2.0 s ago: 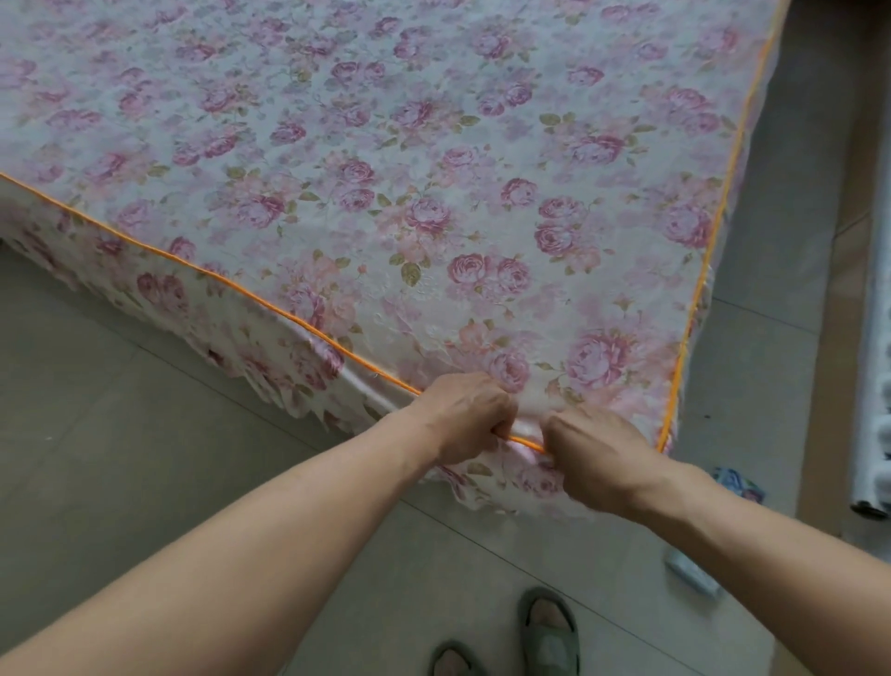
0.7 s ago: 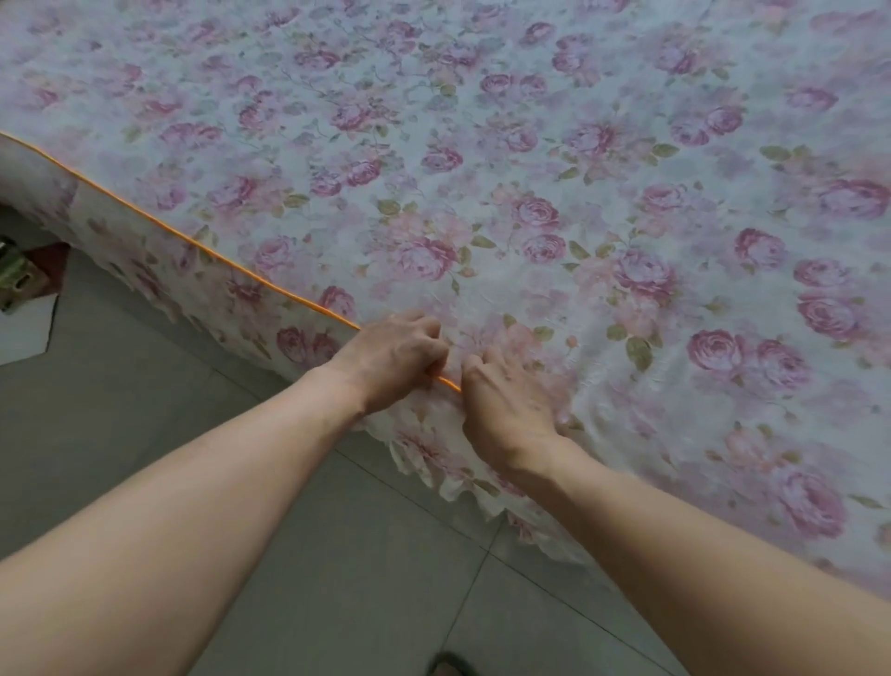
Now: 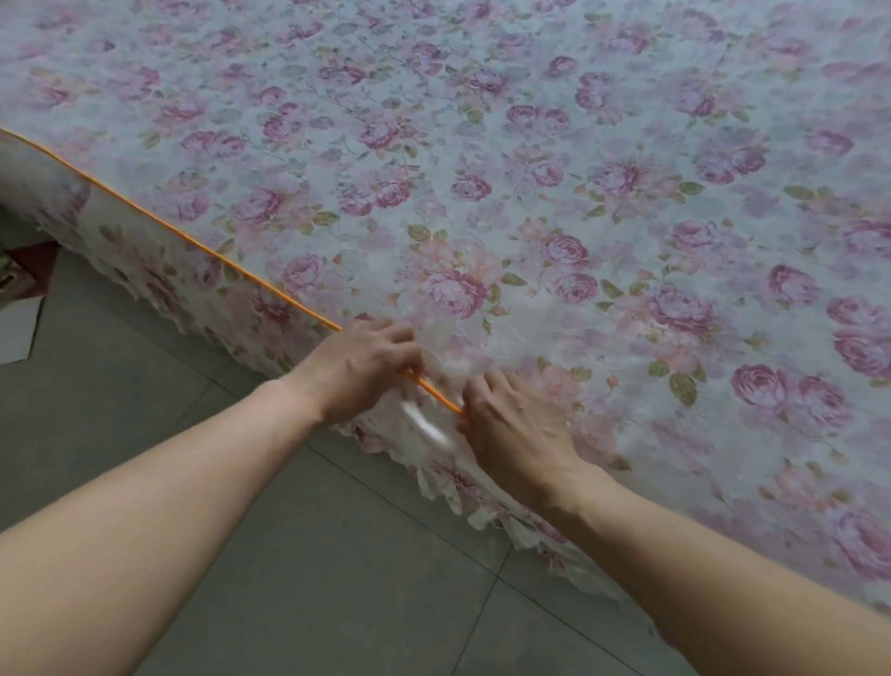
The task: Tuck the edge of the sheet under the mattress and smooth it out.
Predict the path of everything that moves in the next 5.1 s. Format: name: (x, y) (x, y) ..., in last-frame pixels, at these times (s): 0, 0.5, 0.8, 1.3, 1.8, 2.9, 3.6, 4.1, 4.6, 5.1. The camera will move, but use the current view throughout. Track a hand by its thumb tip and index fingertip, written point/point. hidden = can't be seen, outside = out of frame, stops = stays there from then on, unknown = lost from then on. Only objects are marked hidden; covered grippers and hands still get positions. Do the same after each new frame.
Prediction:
pink floral bed sheet with orange piping: (529, 237) (474, 230) (458, 239) (371, 173) (330, 127) (237, 36) (274, 78) (169, 77) (150, 73) (132, 69)
left hand: (393, 379)/(414, 373) (336, 344)/(343, 352) (342, 334)/(359, 340) (244, 263)/(256, 266) (240, 271)/(229, 270) (126, 198)/(153, 195) (128, 167)/(153, 148) (79, 186)/(92, 184) (69, 186)/(65, 186) (41, 159)/(55, 157)
right hand: (461, 414)/(469, 404) (438, 393)/(428, 393) (492, 298)/(506, 259) (272, 315)/(263, 278) (257, 252)/(258, 225) (147, 186)/(154, 189) (316, 105)/(351, 89) (84, 168)/(98, 172) (97, 197)/(91, 194) (63, 162)/(52, 160)

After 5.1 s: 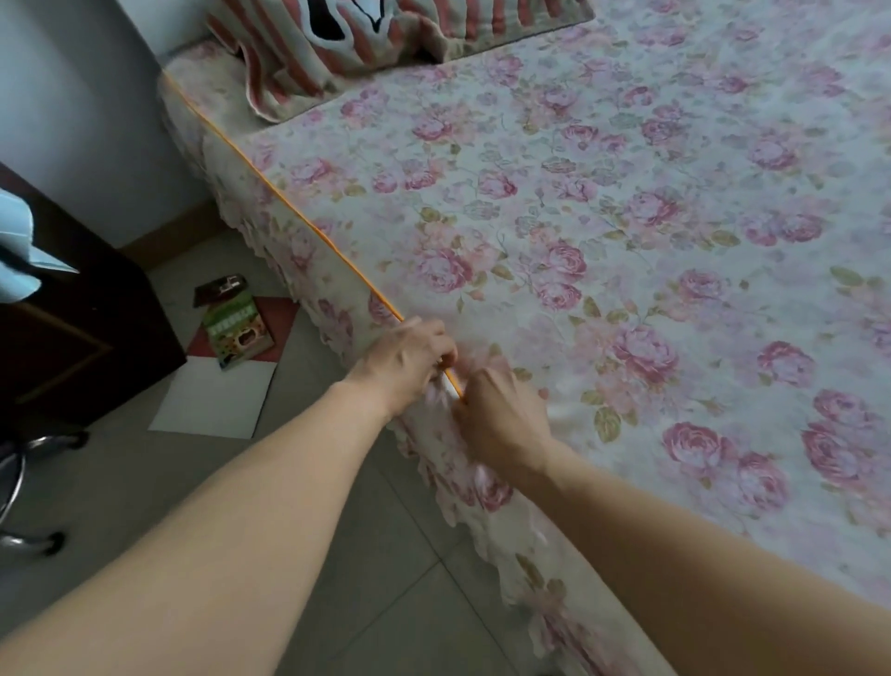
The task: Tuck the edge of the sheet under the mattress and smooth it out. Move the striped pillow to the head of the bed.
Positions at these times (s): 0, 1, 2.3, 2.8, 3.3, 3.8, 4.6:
pink floral bed sheet with orange piping: (613, 286) (528, 253) (451, 199) (417, 194) (411, 182) (420, 153) (420, 153)
left hand: (432, 363)/(447, 361) (354, 273)/(370, 277) (265, 172)/(276, 154) (266, 191)/(269, 187) (220, 142)/(245, 150) (239, 122)/(248, 121) outside/(328, 54)
right hand: (478, 400)/(476, 404) (374, 303)/(390, 318) (307, 188)/(310, 182) (275, 201)/(284, 201) (287, 160)/(297, 173) (246, 135)/(249, 147) (401, 20)/(409, 33)

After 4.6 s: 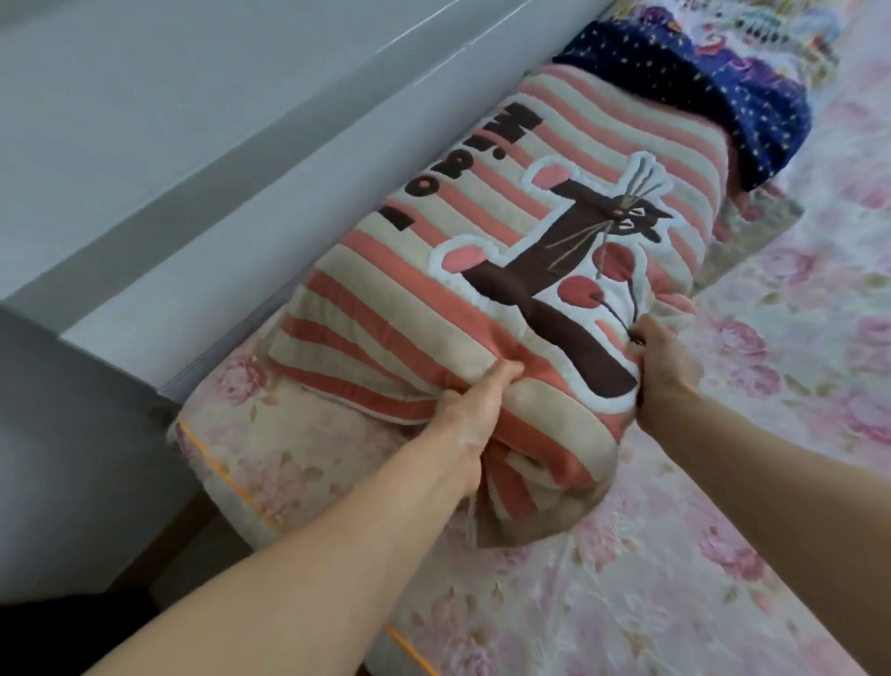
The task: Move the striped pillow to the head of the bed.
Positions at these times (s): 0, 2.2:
left hand: (534, 360)/(497, 392) (654, 385)/(665, 278)
right hand: (620, 331)/(622, 337) (751, 282)/(767, 249)

